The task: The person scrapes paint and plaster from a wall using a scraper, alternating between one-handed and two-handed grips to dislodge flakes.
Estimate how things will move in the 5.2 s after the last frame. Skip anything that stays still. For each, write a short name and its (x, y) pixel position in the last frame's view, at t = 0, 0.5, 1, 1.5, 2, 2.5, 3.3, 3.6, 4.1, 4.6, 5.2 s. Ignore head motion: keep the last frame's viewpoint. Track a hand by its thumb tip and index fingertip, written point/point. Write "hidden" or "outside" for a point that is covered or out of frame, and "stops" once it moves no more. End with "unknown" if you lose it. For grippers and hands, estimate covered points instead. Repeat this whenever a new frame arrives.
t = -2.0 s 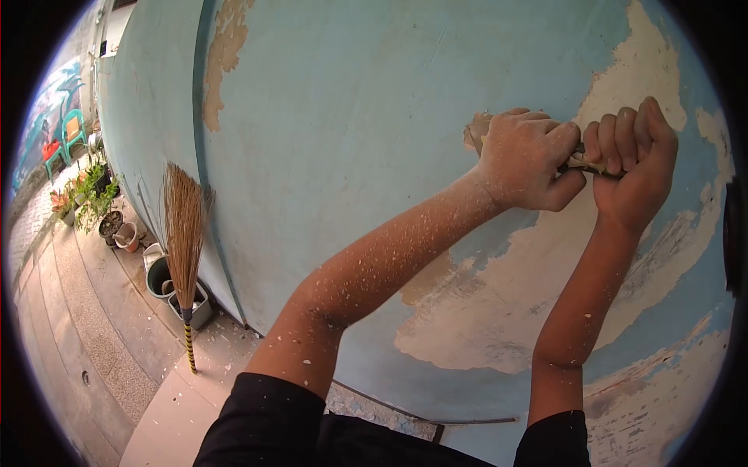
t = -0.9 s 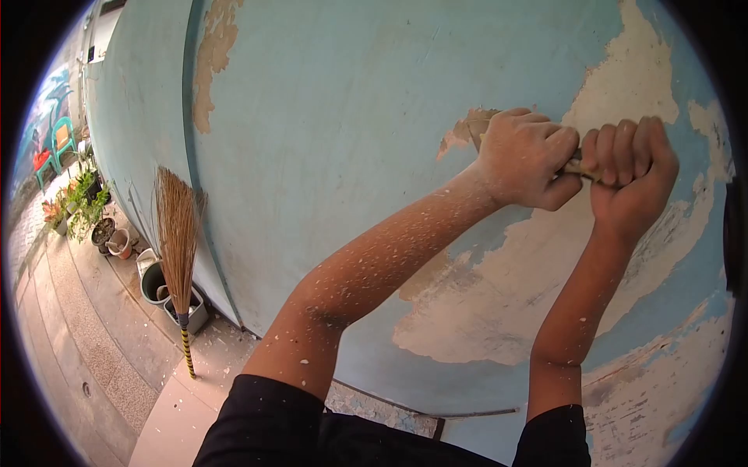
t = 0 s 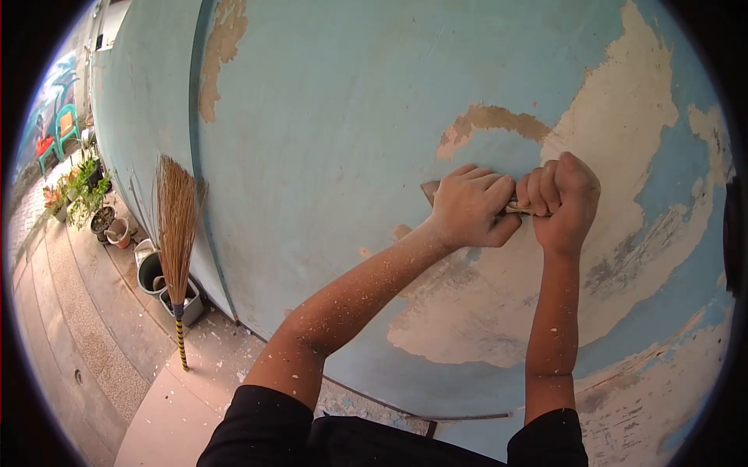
metal paint scraper with yellow label: (500, 204) (528, 182) (597, 149) (541, 175) (557, 139) (591, 111) (608, 167) (594, 191) (598, 188) (627, 151) (563, 213)
left hand: (510, 212)/(499, 201) (540, 187)/(530, 175) (599, 161)/(594, 150) (552, 176)/(542, 171) (559, 145)/(549, 137) (590, 122)/(588, 107) (605, 170)/(607, 159) (599, 197)/(597, 188) (603, 193)/(600, 182) (626, 155)/(623, 146) (573, 206)/(570, 196)
right hand: (564, 153)/(567, 198) (605, 132)/(603, 183) (672, 111)/(670, 158) (593, 99)/(604, 144) (611, 65)/(617, 120) (657, 39)/(669, 95) (682, 114)/(679, 157) (667, 136)/(665, 181) (670, 132)/(668, 175) (642, 143)/(636, 186) (626, 146)/(627, 191)

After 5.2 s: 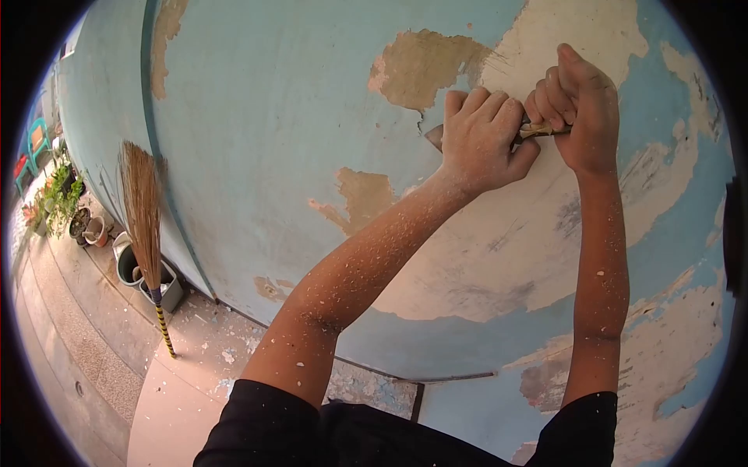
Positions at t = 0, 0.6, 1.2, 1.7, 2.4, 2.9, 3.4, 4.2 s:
metal paint scraper with yellow label: (512, 132) (524, 103) (420, 156) (438, 143) (462, 137) (465, 147) (450, 155) (435, 267)
left hand: (528, 130)/(522, 117) (529, 114)/(520, 97) (437, 171)/(426, 151) (461, 165)/(448, 140) (478, 154)/(462, 132) (470, 171)/(461, 149) (476, 177)/(453, 158) (446, 291)/(445, 277)
right hand: (573, 45)/(586, 99) (614, 39)/(614, 94) (516, 122)/(501, 162) (552, 131)/(529, 173) (583, 127)/(556, 173) (573, 147)/(550, 188) (551, 147)/(533, 192) (483, 280)/(474, 296)

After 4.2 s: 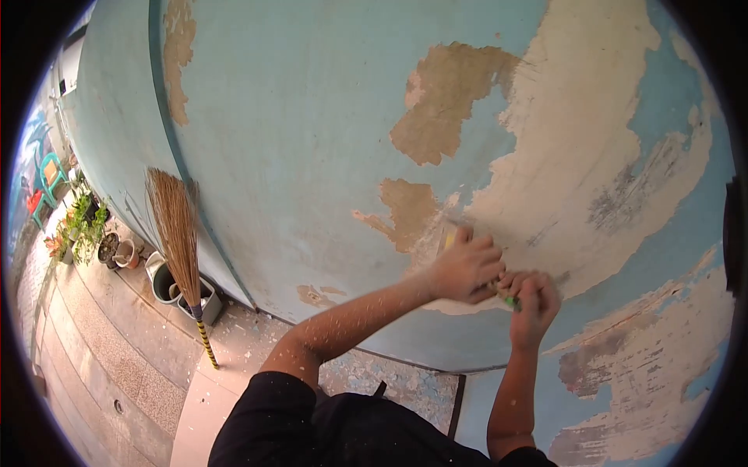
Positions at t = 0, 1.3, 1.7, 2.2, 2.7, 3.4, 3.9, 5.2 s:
metal paint scraper with yellow label: (482, 269) (429, 88) (438, 96) (438, 131) (465, 119) (443, 141) (466, 162) (509, 187)
left hand: (491, 289)/(490, 276) (451, 86)/(427, 69) (450, 117)/(431, 105) (451, 127)/(434, 120) (456, 119)/(450, 112) (477, 134)/(460, 125) (506, 149)/(482, 143) (535, 181)/(518, 178)
right hand: (526, 278)/(519, 293) (333, 45)/(361, 75) (404, 52)/(406, 92) (421, 70)/(439, 109) (602, 117)/(604, 164) (399, 66)/(424, 98) (453, 102)/(475, 131) (552, 276)/(533, 230)

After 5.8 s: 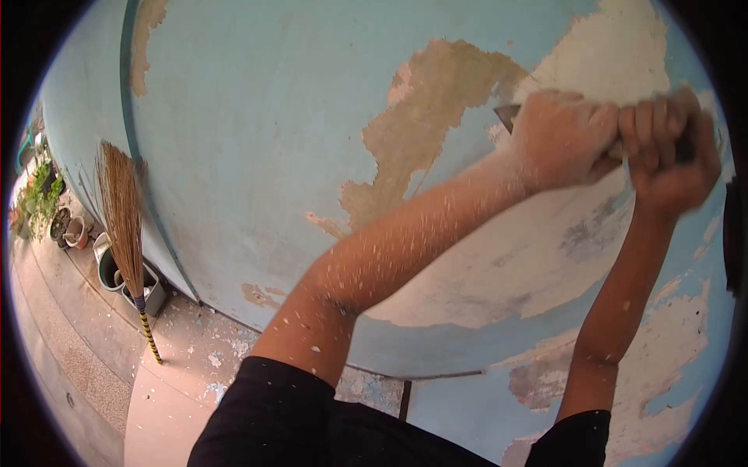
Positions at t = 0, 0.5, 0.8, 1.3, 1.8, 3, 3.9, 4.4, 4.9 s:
metal paint scraper with yellow label: (596, 140) (598, 127) (537, 171) (517, 169) (538, 211) (571, 157) (567, 159) (511, 197) (556, 168)
left hand: (610, 156)/(601, 131) (614, 140)/(605, 117) (569, 175)/(554, 154) (539, 178)/(523, 162) (548, 215)/(543, 199) (576, 166)/(564, 151) (575, 164)/(567, 149) (535, 199)/(524, 182) (565, 170)/(555, 153)

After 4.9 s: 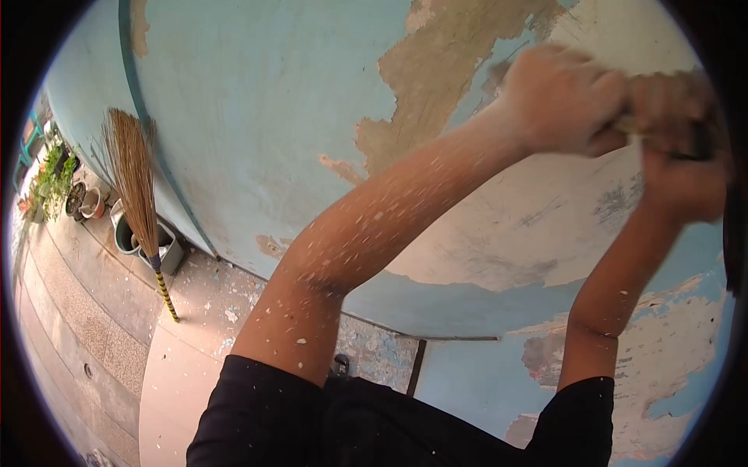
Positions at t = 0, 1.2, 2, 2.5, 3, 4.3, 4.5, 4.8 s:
metal paint scraper with yellow label: (602, 114) (386, 297) (383, 212) (378, 191) (401, 157) (464, 119) (389, 224) (403, 220)
left hand: (610, 122)/(600, 99) (397, 321)/(405, 314) (402, 197)/(394, 207) (390, 184)/(381, 198) (415, 156)/(404, 177) (489, 113)/(473, 137) (407, 204)/(394, 219) (424, 209)/(412, 221)

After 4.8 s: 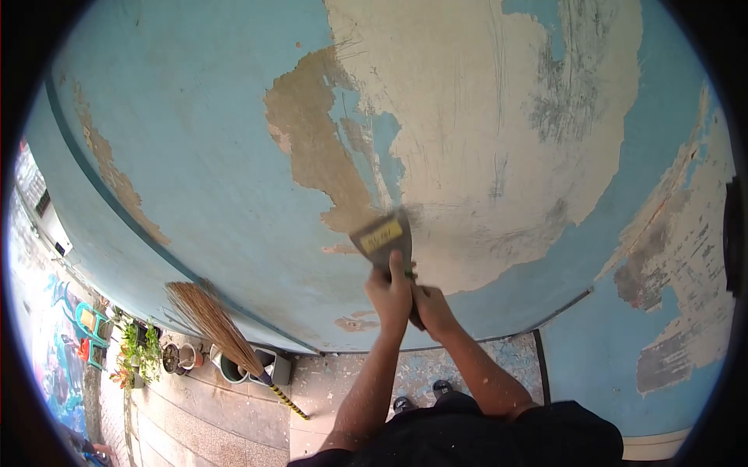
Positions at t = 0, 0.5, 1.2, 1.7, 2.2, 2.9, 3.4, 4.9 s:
metal paint scraper with yellow label: (393, 262) (386, 230) (399, 253) (374, 196) (383, 244) (361, 176) (376, 235) (342, 98)
left hand: (396, 247)/(402, 258) (389, 219)/(398, 231) (399, 238)/(407, 252) (374, 184)/(391, 197) (385, 233)/(392, 242) (363, 162)/(379, 183) (378, 221)/(381, 225) (373, 151)/(380, 129)
right hand: (410, 275)/(402, 300) (406, 251)/(400, 278) (418, 264)/(404, 278) (399, 218)/(393, 250) (402, 257)/(393, 280) (389, 195)/(379, 228) (398, 250)/(387, 271) (349, 149)/(382, 142)

